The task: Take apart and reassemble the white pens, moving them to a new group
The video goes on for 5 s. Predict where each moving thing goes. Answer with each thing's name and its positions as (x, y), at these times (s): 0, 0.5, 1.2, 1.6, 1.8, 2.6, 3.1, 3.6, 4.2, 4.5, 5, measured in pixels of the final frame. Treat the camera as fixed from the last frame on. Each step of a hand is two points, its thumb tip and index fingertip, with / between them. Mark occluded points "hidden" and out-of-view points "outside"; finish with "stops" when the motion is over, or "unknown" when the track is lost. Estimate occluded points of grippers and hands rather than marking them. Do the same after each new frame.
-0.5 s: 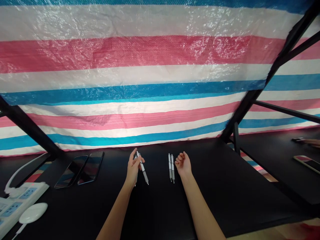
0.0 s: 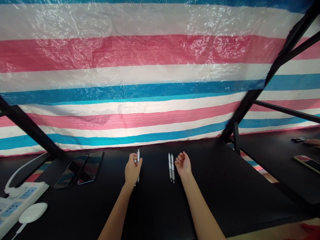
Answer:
white pen with grey grip: (170, 167) (170, 167) (170, 167) (170, 167) (170, 169) (168, 163) (157, 164) (155, 158) (154, 160) (153, 159) (155, 158)
left hand: (141, 158)/(138, 157) (141, 162)/(141, 161) (138, 162)/(141, 161) (138, 162)/(141, 162) (138, 161)/(140, 162) (138, 161)/(140, 159) (150, 162)/(155, 160) (145, 158)/(146, 155) (147, 160)/(147, 163) (144, 156)/(145, 160) (144, 157)/(145, 156)
right hand: (182, 149)/(181, 155) (182, 150)/(182, 155) (180, 149)/(178, 155) (168, 155)/(168, 159) (166, 159)/(167, 159) (166, 157)/(165, 155) (156, 163)/(153, 164) (161, 157)/(158, 158) (161, 156)/(159, 160) (159, 158)/(157, 157) (165, 154)/(162, 158)

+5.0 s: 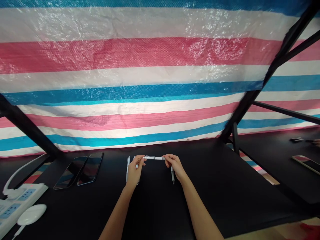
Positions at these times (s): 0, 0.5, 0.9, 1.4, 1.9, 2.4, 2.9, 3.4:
white pen with grey grip: (154, 158) (154, 158) (154, 159) (155, 158) (155, 159) (155, 158) (150, 157) (142, 154)
left hand: (144, 158)/(144, 156) (143, 157)/(145, 161) (143, 158)/(144, 165) (144, 159)/(145, 161) (143, 158)/(145, 162) (143, 158)/(145, 158) (137, 155)/(137, 155) (133, 154)/(133, 155)

